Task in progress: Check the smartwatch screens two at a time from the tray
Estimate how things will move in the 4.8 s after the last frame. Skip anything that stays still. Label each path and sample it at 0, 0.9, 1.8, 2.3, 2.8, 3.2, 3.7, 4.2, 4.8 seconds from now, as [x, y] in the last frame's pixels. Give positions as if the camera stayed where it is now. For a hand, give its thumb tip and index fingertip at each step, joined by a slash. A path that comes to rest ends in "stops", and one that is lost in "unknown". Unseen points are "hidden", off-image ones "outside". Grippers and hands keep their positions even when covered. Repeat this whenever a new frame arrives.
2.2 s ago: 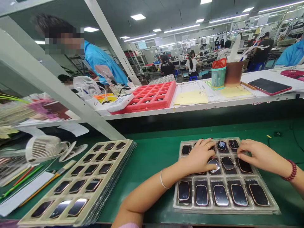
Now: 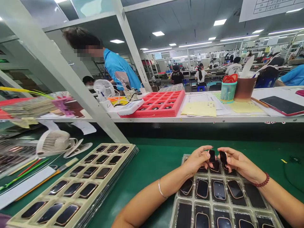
left hand: [212, 154]/[213, 148] [212, 155]/[214, 154] [213, 159]/[214, 155] [213, 159]/[214, 155] [212, 163]/[213, 153] [209, 161]/[212, 152] [211, 156]/[213, 154] [211, 157]/[213, 153] [214, 159]/[215, 156]
right hand: [226, 158]/[219, 150] [224, 157]/[218, 157] [222, 161]/[218, 159] [222, 162]/[217, 159] [223, 165]/[217, 156] [223, 165]/[218, 160] [224, 160]/[216, 158] [225, 157]/[218, 156] [223, 161]/[217, 157]

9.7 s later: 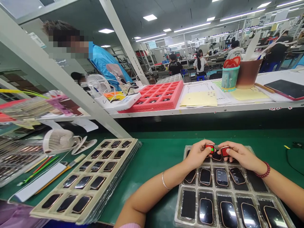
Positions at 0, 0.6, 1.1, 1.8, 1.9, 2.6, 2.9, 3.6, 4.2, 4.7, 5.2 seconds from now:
rose-gold smartwatch with black screen: [209, 149] [209, 150] [208, 148] [208, 148] [208, 148] [210, 149] [211, 149] [211, 147] [209, 147] [208, 147] [206, 139]
rose-gold smartwatch with black screen: [225, 151] [228, 153] [226, 149] [224, 149] [225, 149] [227, 152] [227, 152] [227, 151] [224, 148] [224, 148] [226, 141]
left hand: [214, 149]/[215, 145] [215, 149]/[214, 149] [213, 152]/[213, 145] [214, 154]/[213, 144] [214, 154]/[213, 144] [213, 147]/[215, 146] [211, 147]/[215, 143] [212, 154]/[215, 142] [213, 152]/[214, 142] [212, 154]/[213, 142] [209, 143]/[210, 136]
right hand: [224, 150]/[217, 148] [223, 153]/[221, 156] [224, 153]/[220, 147] [225, 154]/[219, 145] [225, 154]/[218, 144] [223, 153]/[219, 150] [224, 154]/[219, 150] [224, 153]/[219, 150] [226, 155]/[219, 144] [224, 155]/[217, 144] [230, 140]/[223, 135]

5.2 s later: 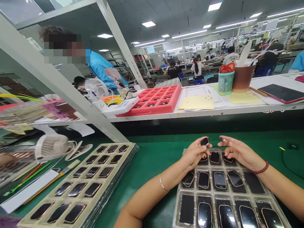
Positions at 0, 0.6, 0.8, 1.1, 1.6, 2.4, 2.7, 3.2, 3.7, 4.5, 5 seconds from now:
rose-gold smartwatch with black screen: [204, 142] [206, 145] [209, 148] [209, 150] [209, 152] [209, 150] [209, 151] [208, 152] [209, 151] [213, 157] [216, 207]
rose-gold smartwatch with black screen: [223, 143] [226, 144] [224, 147] [224, 149] [226, 151] [225, 151] [225, 152] [223, 153] [225, 152] [225, 155] [227, 148]
left hand: [207, 145]/[207, 138] [211, 150]/[209, 141] [214, 157]/[212, 143] [212, 155]/[213, 144] [212, 154]/[214, 145] [212, 156]/[213, 145] [212, 156]/[213, 146] [213, 154]/[213, 148] [210, 154]/[213, 145] [211, 167]/[221, 152] outside/[233, 197]
right hand: [228, 142]/[221, 137] [227, 147]/[222, 140] [223, 153]/[220, 143] [222, 155]/[220, 147] [222, 155]/[220, 149] [222, 156]/[218, 148] [222, 156]/[218, 149] [222, 155]/[217, 149] [222, 156]/[218, 151] [223, 157]/[218, 149] [232, 143]/[222, 140]

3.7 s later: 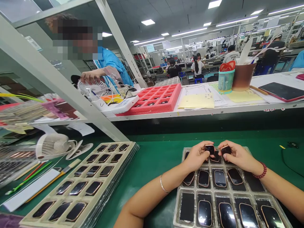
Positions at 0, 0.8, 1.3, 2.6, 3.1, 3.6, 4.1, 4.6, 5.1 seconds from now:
rose-gold smartwatch with black screen: [209, 150] [214, 155] [217, 205] [205, 143] [202, 147] [198, 153] [207, 145] [205, 145] [209, 146]
rose-gold smartwatch with black screen: [226, 151] [226, 154] [227, 147] [225, 143] [224, 144] [223, 144] [222, 144] [222, 146] [219, 146]
left hand: [211, 153]/[214, 144] [211, 165]/[221, 151] outside/[234, 195] [208, 148]/[210, 139] unknown
right hand: [223, 155]/[219, 150] [223, 156]/[219, 148] [233, 142]/[222, 139] [224, 144]/[217, 137] unknown

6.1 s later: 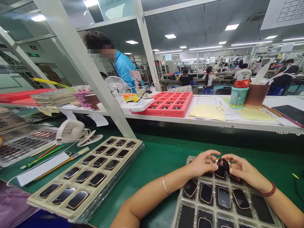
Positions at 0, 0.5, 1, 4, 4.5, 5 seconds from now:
rose-gold smartwatch with black screen: [219, 163] [217, 159] [214, 159] [192, 225] stops
rose-gold smartwatch with black screen: [226, 165] [227, 161] [228, 163] [267, 210] stops
left hand: [221, 169]/[221, 155] [220, 162]/[220, 154] [217, 166]/[218, 156] [199, 212]/[200, 213] [199, 213]/[200, 214] outside/[208, 226]

